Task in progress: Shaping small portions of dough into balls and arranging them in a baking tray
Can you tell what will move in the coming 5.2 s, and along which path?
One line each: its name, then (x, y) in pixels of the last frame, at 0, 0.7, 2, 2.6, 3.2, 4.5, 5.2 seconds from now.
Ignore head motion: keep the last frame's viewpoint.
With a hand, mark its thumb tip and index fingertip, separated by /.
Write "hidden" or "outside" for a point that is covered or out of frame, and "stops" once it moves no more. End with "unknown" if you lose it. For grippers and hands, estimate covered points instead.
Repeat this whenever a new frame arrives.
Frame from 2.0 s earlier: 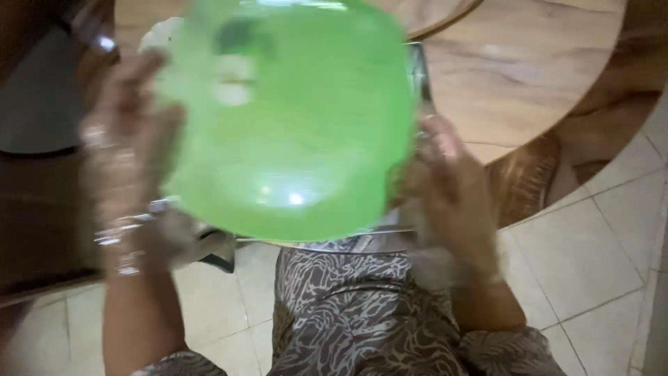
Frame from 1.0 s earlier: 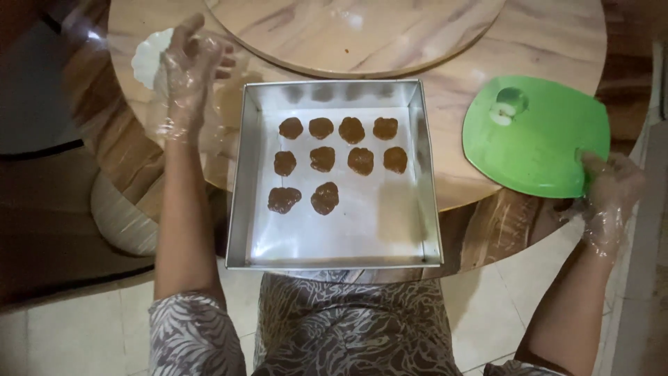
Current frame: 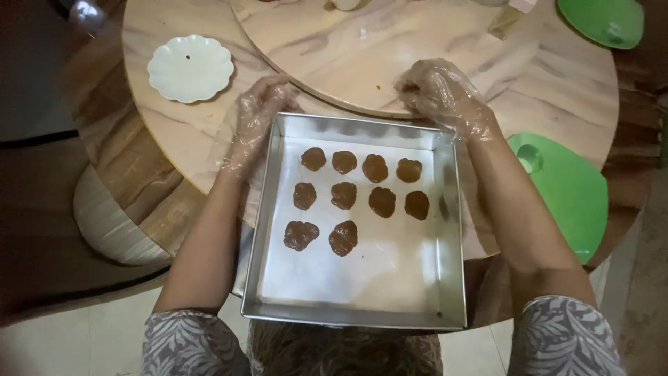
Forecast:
left hand: (289, 91)/(292, 80) (287, 90)/(291, 81) (300, 106)/(296, 93) (301, 111)/(298, 94) (301, 112)/(302, 98) stops
right hand: (404, 92)/(402, 89) (397, 84)/(413, 98) (331, 151)/(331, 145) (327, 157)/(331, 164) (337, 169)/(338, 173) (322, 177)/(332, 186) (350, 153)/(345, 164)

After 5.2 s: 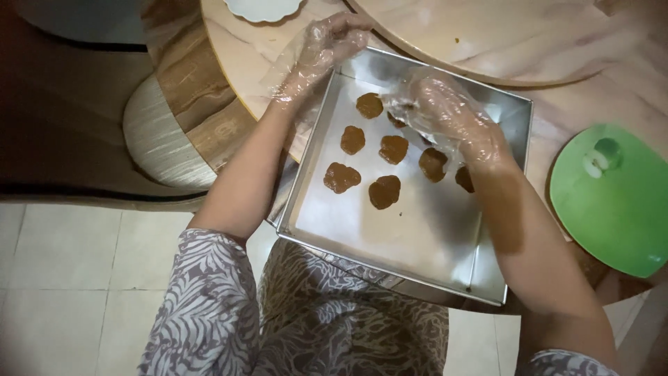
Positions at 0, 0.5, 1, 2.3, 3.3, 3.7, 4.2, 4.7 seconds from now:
right hand: (411, 98)/(402, 111) (387, 94)/(400, 100) (367, 104)/(384, 110) (394, 105)/(395, 110) (378, 121)/(399, 128) (379, 112)/(389, 119) (379, 109)/(388, 111) (390, 102)/(394, 107)

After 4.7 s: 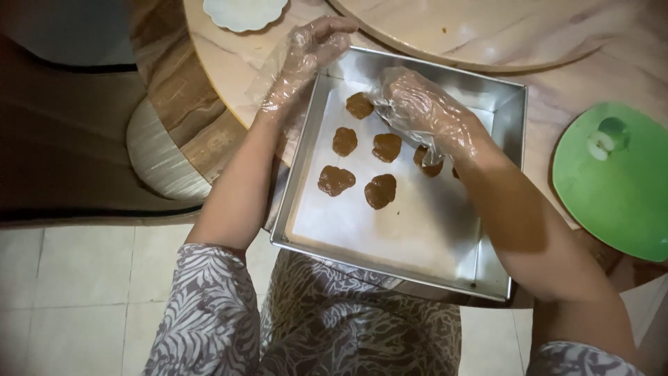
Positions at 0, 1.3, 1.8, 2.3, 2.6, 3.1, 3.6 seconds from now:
right hand: (383, 98)/(387, 103) (362, 105)/(384, 102) (401, 85)/(401, 87) (386, 96)/(389, 95) (382, 90)/(386, 93) (382, 98)/(382, 90) (371, 91)/(383, 96)

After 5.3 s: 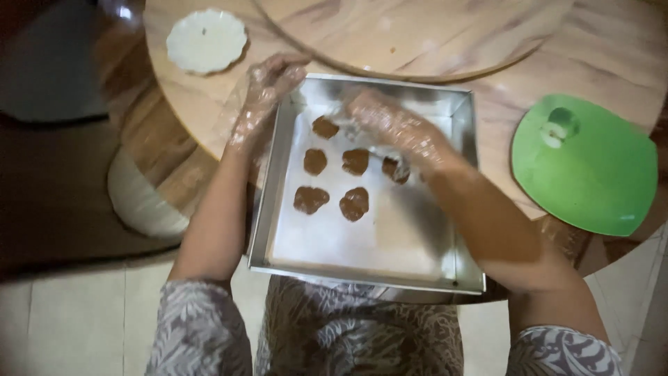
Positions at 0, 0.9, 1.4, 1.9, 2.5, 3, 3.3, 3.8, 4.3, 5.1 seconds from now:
right hand: (332, 116)/(344, 123) (371, 130)/(360, 99) (353, 129)/(354, 129) (364, 120)/(380, 117) (348, 127)/(360, 125) (329, 124)/(332, 128) (334, 125)/(337, 124) (339, 120)/(344, 118) (341, 119)/(343, 123) (347, 117)/(346, 121)

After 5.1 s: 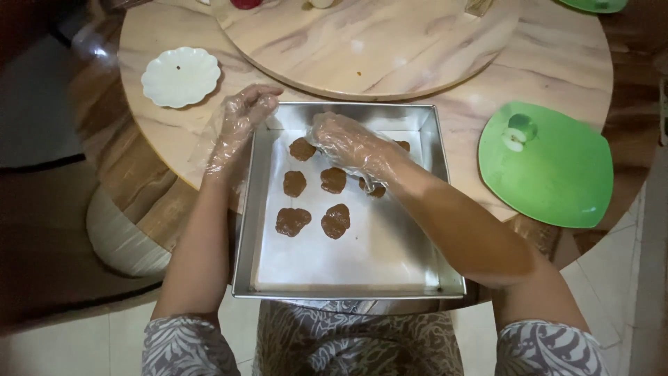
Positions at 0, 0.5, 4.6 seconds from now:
right hand: (321, 139)/(321, 143) (324, 141)/(326, 146) (307, 137)/(313, 127)

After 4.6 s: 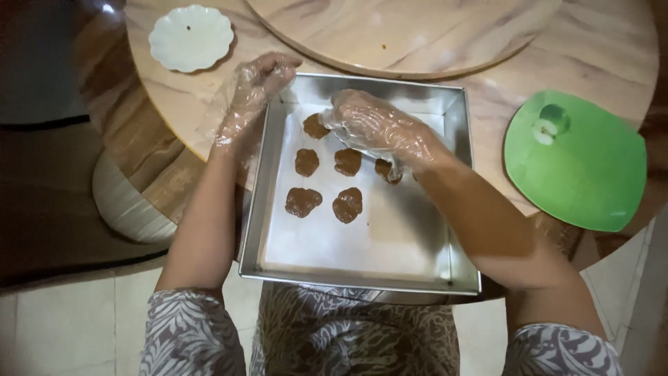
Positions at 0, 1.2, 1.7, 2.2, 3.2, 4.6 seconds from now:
right hand: (327, 114)/(333, 104) (333, 128)/(345, 125) (327, 132)/(331, 133) (331, 130)/(334, 136) (336, 121)/(334, 125) (337, 120)/(339, 126)

